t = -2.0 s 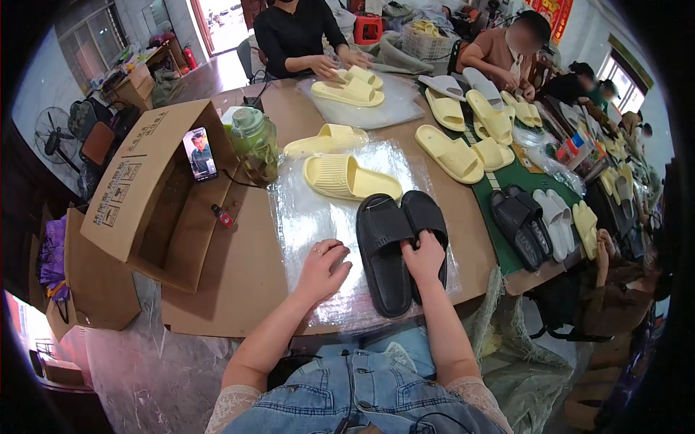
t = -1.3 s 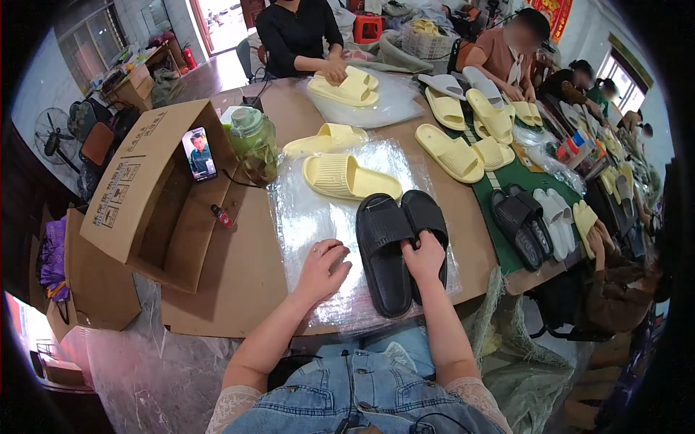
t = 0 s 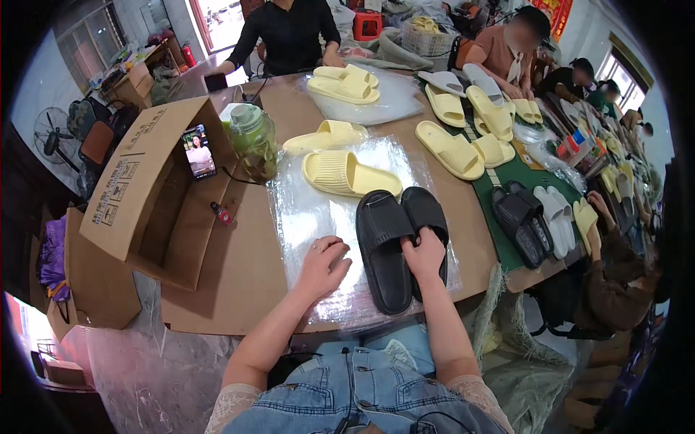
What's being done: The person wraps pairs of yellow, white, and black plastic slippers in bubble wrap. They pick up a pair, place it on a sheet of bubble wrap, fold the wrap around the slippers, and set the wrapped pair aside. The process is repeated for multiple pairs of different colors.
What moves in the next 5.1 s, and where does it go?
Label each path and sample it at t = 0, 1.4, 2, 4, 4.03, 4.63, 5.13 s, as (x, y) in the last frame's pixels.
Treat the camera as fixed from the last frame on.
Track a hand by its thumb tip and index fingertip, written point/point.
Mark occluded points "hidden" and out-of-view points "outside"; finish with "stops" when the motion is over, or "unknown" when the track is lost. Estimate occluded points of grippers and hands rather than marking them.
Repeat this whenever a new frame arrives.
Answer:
pair of black slippers: (401, 245) (401, 245) (401, 245) (455, 293) (456, 293) (463, 297) (455, 295)
left hand: (347, 263)/(346, 249) (347, 262)/(346, 249) (347, 261)/(345, 249) (358, 292)/(355, 263) (358, 293)/(355, 265) (358, 285)/(356, 260) (370, 268)/(372, 259)
right hand: (403, 238)/(419, 241) (402, 239)/(417, 242) (403, 237)/(417, 241) (465, 302)/(467, 285) (465, 302)/(468, 285) (470, 307)/(470, 290) (461, 305)/(467, 285)

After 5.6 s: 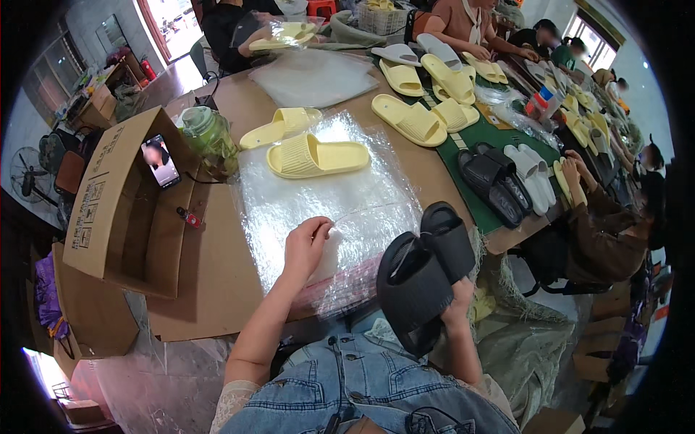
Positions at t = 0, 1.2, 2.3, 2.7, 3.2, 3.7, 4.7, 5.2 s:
pair of black slippers: (425, 276) (357, 269) (386, 210) (401, 207) (508, 250) (484, 343) hidden hidden
pair of black slippers: (493, 183) (493, 183) (493, 183) (493, 183) (493, 183) (493, 183) (466, 197) (443, 195)
clear plastic bag: (331, 220) (338, 221) (392, 224) (410, 228) (509, 267) (488, 348) hidden hidden
left hand: (326, 227)/(328, 223) (382, 266)/(384, 259) (372, 308)/(337, 245) (363, 308)/(357, 273) (355, 310)/(363, 273) (315, 262)/(319, 237) (318, 256)/(321, 243) (325, 257)/(327, 246)
right hand: (432, 286)/(439, 265) (363, 274)/(368, 267) (397, 203)/(411, 197) (415, 200)/(420, 199) (516, 269)/(524, 262) (487, 339)/(492, 334) (477, 206)/(488, 195) (441, 189)/(451, 189)

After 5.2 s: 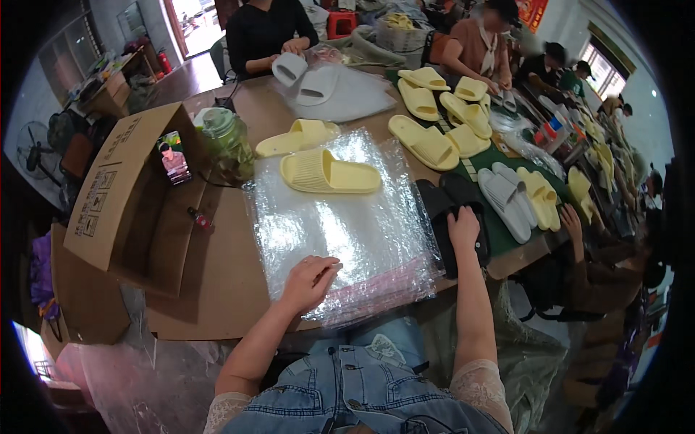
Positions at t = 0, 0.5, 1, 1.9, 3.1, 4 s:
pair of black slippers: (453, 220) (480, 226) (385, 248) stops
left hand: (334, 272)/(337, 261) (341, 279)/(341, 263) (343, 284)/(342, 262) (337, 275)/(339, 266) stops
right hand: (449, 214)/(459, 214) (494, 228)/(495, 228) (393, 243)/(405, 244) stops

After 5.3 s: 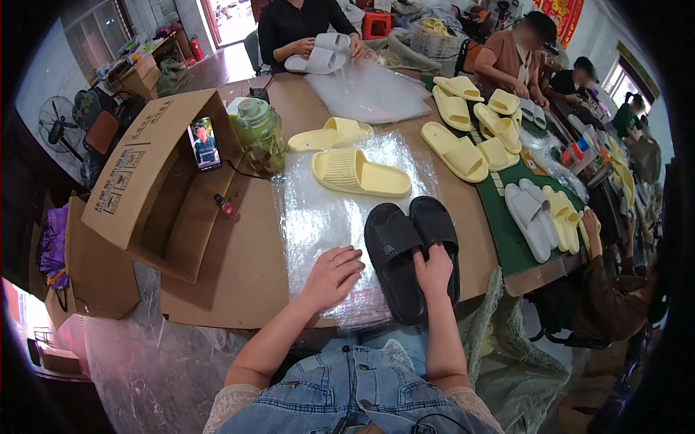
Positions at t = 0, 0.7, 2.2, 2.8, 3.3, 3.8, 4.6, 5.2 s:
pair of black slippers: (412, 254) (412, 254) (432, 303) (441, 307) (412, 302) (384, 268) (453, 265) (497, 347)
clear plastic bag: hidden (341, 227) (365, 230) (363, 233) (373, 235) (385, 245) (450, 282) (502, 344)
left hand: (358, 275)/(361, 267) (358, 275)/(360, 267) (361, 259)/(362, 254) (350, 269)/(352, 261) (385, 278)/(389, 274) (412, 323)/(421, 316) (401, 355)/(409, 353) (393, 344)/(397, 341)
right hand: (415, 250)/(427, 248) (415, 250)/(427, 250) (441, 320)/(450, 306) (447, 320)/(456, 311) (422, 303)/(434, 297) (388, 283)/(399, 279) (455, 272)/(460, 281) (500, 349)/(492, 358)

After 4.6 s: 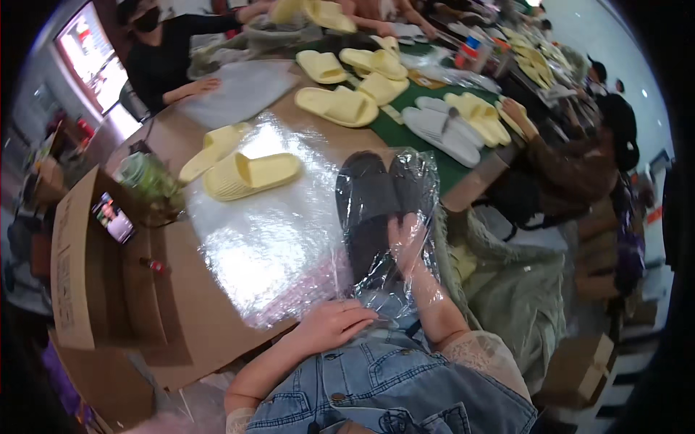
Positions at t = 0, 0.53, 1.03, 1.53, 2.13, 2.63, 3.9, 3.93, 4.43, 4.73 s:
pair of black slippers: (384, 212) (477, 265) (463, 268) hidden hidden hidden hidden hidden hidden hidden
pair of white slippers: (443, 129) (443, 129) (443, 129) (443, 129) (443, 129) (443, 129) (423, 141) (421, 141) (403, 178) (406, 177)
clear plastic bag: (388, 230) (480, 260) hidden hidden hidden hidden hidden hidden hidden hidden
left hand: (369, 323)/(375, 317) (359, 314)/(361, 310) (352, 313)/(355, 309) (332, 302)/(334, 297) (172, 237)/(169, 239) (172, 232)/(172, 234) outside outside outside (367, 412)/(375, 397)
right hand: (389, 218)/(399, 224) (480, 267)/(477, 277) (470, 273)/(474, 275) (430, 228)/(427, 223) (337, 232)/(332, 229) (339, 230)/(334, 230) (420, 138)/(428, 124) (420, 138)/(427, 126) (398, 168)/(410, 161) (407, 168)/(414, 165)

